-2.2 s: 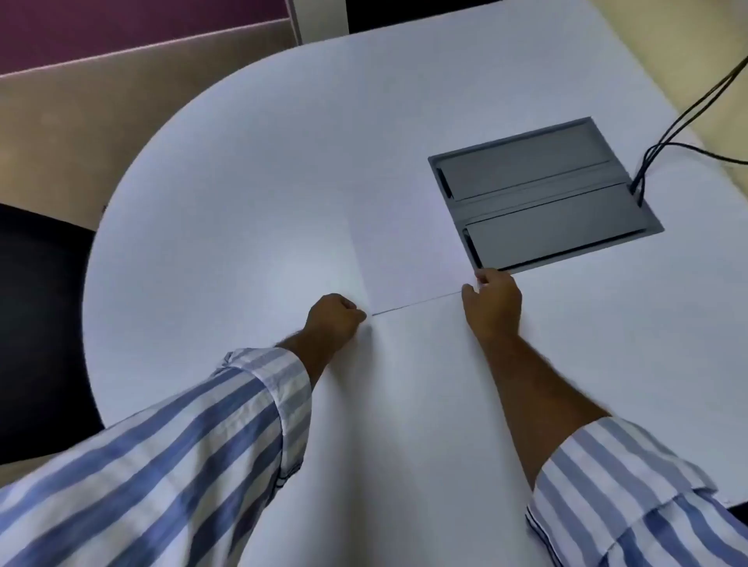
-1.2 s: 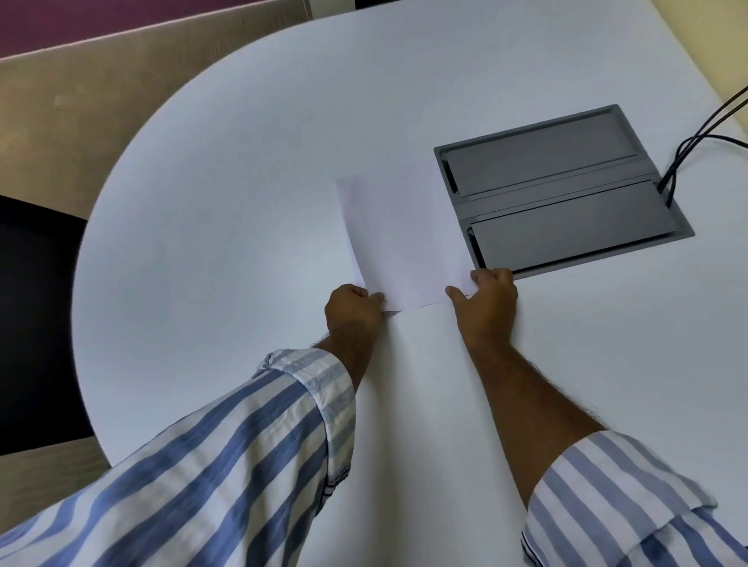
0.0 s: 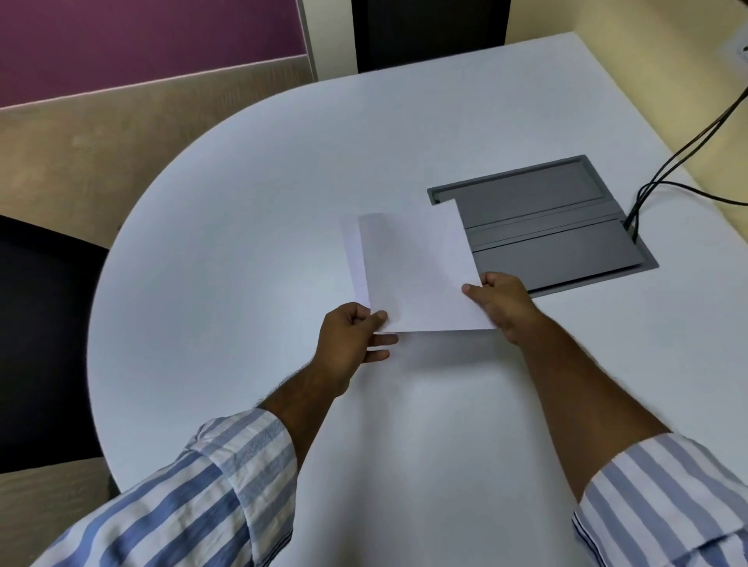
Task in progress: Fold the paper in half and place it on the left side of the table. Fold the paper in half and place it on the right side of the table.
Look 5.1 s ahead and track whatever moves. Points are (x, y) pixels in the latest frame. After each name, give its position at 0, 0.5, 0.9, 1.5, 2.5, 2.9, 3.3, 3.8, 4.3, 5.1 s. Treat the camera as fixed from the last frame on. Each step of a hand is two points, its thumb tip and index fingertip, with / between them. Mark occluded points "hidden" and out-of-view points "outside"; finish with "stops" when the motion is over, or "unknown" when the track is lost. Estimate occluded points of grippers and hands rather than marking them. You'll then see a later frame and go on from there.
white paper sheet: (421, 269) (395, 247) (303, 287) (181, 337) (210, 297) (214, 297) (220, 299) (224, 299) stops
left hand: (381, 313)/(371, 324) (323, 325)/(319, 317) (186, 335)/(193, 325) (78, 296)/(77, 276) (152, 322)/(151, 283) (157, 335)/(163, 293) (157, 336)/(162, 291) (158, 336)/(165, 293) (152, 330)/(154, 288) (152, 358)/(158, 346)
right hand: (461, 288)/(468, 295) (435, 291)/(438, 296) (304, 347)/(308, 343) (178, 378)/(185, 376) (208, 326)/(197, 346) (226, 326)/(245, 320) (235, 326)/(267, 303) (235, 325)/(268, 304) (220, 316)/(263, 297) (209, 374)/(265, 350)

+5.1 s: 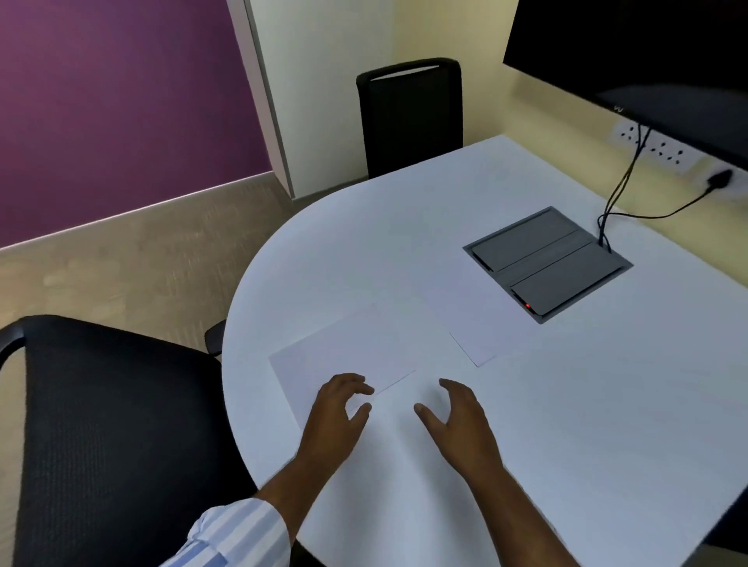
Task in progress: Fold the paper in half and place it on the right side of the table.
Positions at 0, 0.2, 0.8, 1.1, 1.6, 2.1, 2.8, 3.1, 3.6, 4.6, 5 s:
white paper sheet: (473, 306) (473, 306) (473, 306) (473, 306) (473, 306) (473, 306) (473, 306) (473, 303) (473, 304) (489, 310) (528, 319)
left hand: (368, 407)/(376, 393) (397, 406)/(401, 393) (462, 387)/(454, 377) (471, 391)/(462, 382) (485, 378)/(471, 358) (491, 370)/(482, 365) (495, 377)/(472, 353) (496, 380)/(475, 353) (502, 378)/(480, 356) (497, 340)/(482, 330) (545, 355)/(528, 341)
right hand: (422, 403)/(445, 378) (452, 399)/(467, 376) (520, 408)/(520, 386) (531, 419)/(531, 395) (571, 405)/(574, 386) (560, 345)/(556, 338) (528, 332)/(537, 326) (528, 334)/(533, 326) (527, 329)/(532, 315) (542, 324)/(540, 317) (602, 335)/(597, 335)

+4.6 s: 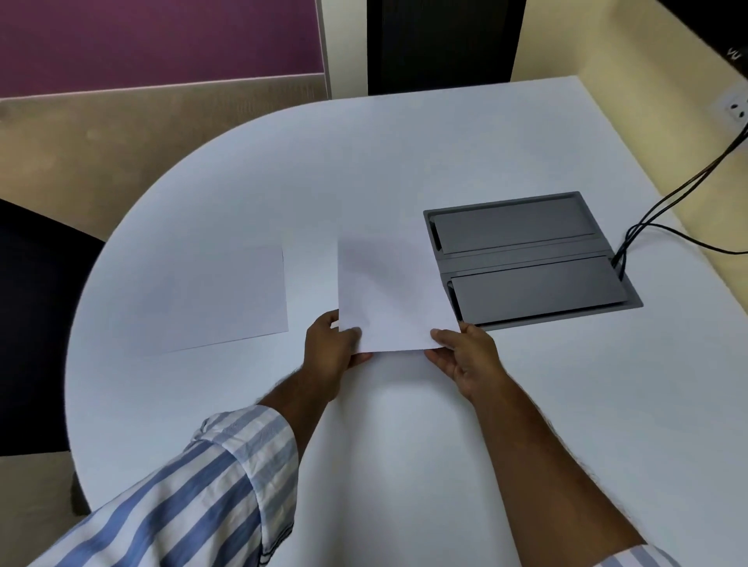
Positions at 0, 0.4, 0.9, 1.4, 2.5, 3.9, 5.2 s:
white paper sheet: (393, 295) (417, 327) (497, 365) (561, 462) (626, 449) (616, 427) (639, 430)
left hand: (357, 334)/(352, 315) (378, 376)/(373, 350) (427, 415)/(431, 401) (486, 464)/(486, 480) (580, 493)/(562, 462) (588, 496)/(575, 435) (586, 504)/(568, 437)
right hand: (436, 336)/(447, 326) (490, 379)/(483, 377) (595, 474)/(589, 459) outside/(689, 566) (699, 498)/(695, 501) (652, 491)/(666, 466) (675, 483)/(690, 467)

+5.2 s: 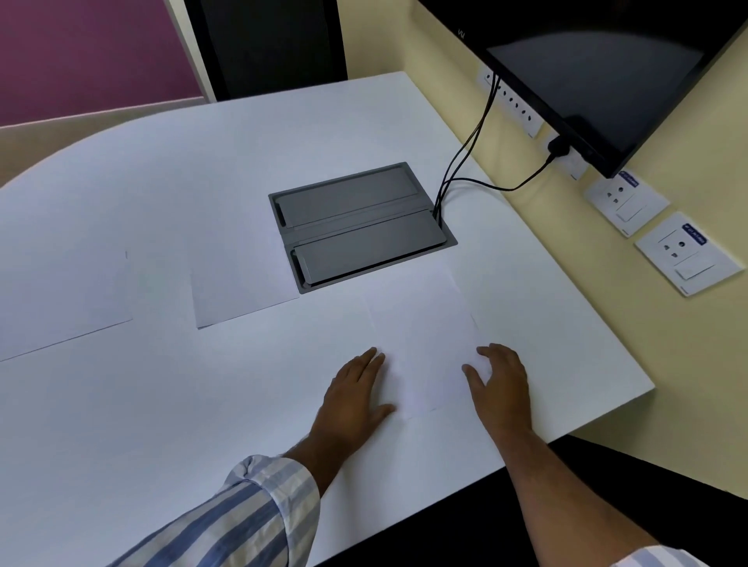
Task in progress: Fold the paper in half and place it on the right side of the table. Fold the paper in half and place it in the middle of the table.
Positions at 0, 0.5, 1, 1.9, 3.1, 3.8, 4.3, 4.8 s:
left hand: (391, 400)/(377, 351) (286, 382)/(278, 355) (136, 429)/(132, 408) outside outside outside outside outside
right hand: (467, 370)/(478, 354) (417, 366)/(423, 352) (315, 408)/(325, 387) (20, 483)/(62, 429) outside outside outside outside

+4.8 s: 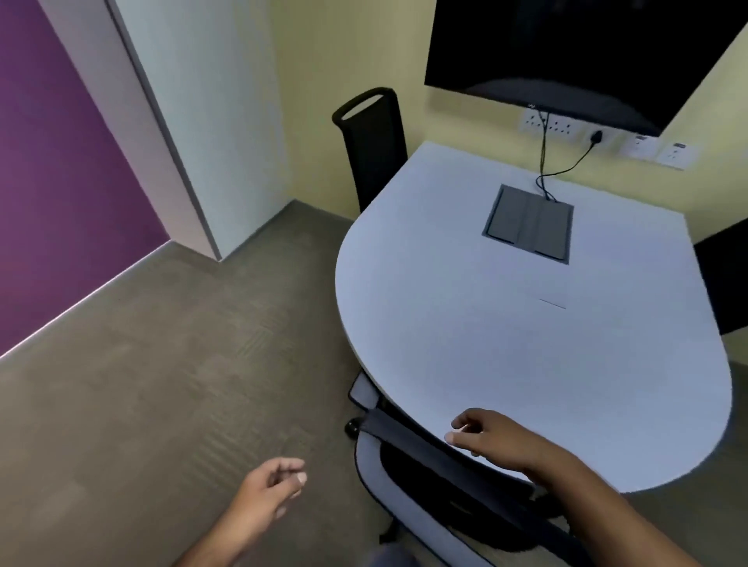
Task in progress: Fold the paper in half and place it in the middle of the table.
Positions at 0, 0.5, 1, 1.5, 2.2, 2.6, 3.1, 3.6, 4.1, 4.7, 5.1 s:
white paper sheet: (524, 272) (524, 272) (524, 272) (524, 272) (524, 272) (524, 272) (514, 273) (478, 260) (478, 267) (476, 270) (472, 270)
left hand: (300, 479)/(300, 471) (286, 340)/(287, 334) (303, 250)/(306, 248) (346, 199)/(349, 205) (415, 198)/(418, 200) (425, 206)/(426, 209) (446, 206)/(446, 209) (447, 225)/(463, 223) (446, 237)/(463, 232) stops
right hand: (445, 435)/(451, 430) (404, 351)/(413, 357) (368, 289)/(386, 292) (368, 234)/(377, 242) (432, 224)/(437, 230) (451, 227)/(467, 237) (458, 239)/(475, 251) (429, 229)/(446, 242) (448, 244)/(467, 262) (445, 252)/(462, 268) (458, 252)/(457, 269)

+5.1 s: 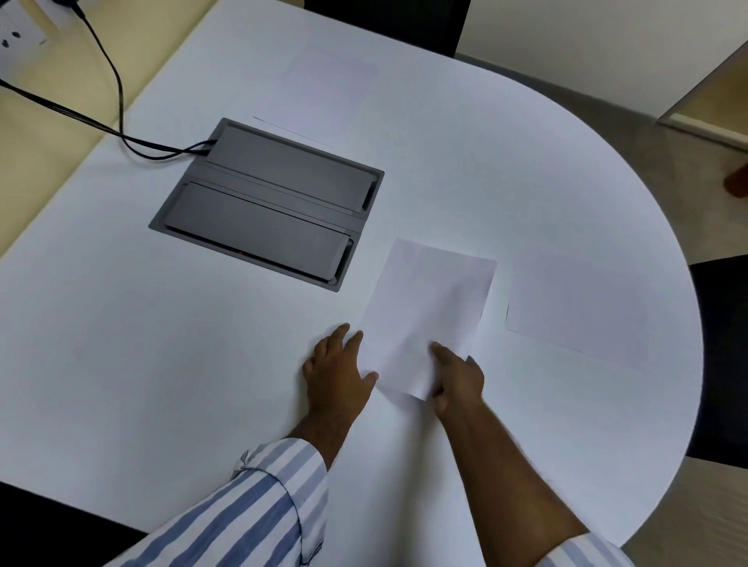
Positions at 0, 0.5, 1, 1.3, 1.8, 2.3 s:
white paper sheet: (427, 318) (405, 339) (276, 335) (213, 357) (199, 367) (190, 349)
left hand: (375, 370)/(357, 331) (342, 351)/(334, 334) (194, 377)/(175, 343) (122, 399)/(100, 372) (117, 396)/(99, 374) (153, 404)/(126, 379)
right hand: (428, 345)/(442, 347) (413, 365)/(418, 354) (317, 367)/(335, 379) (248, 386)/(261, 398) (236, 389)/(240, 400) (234, 399)/(240, 358)

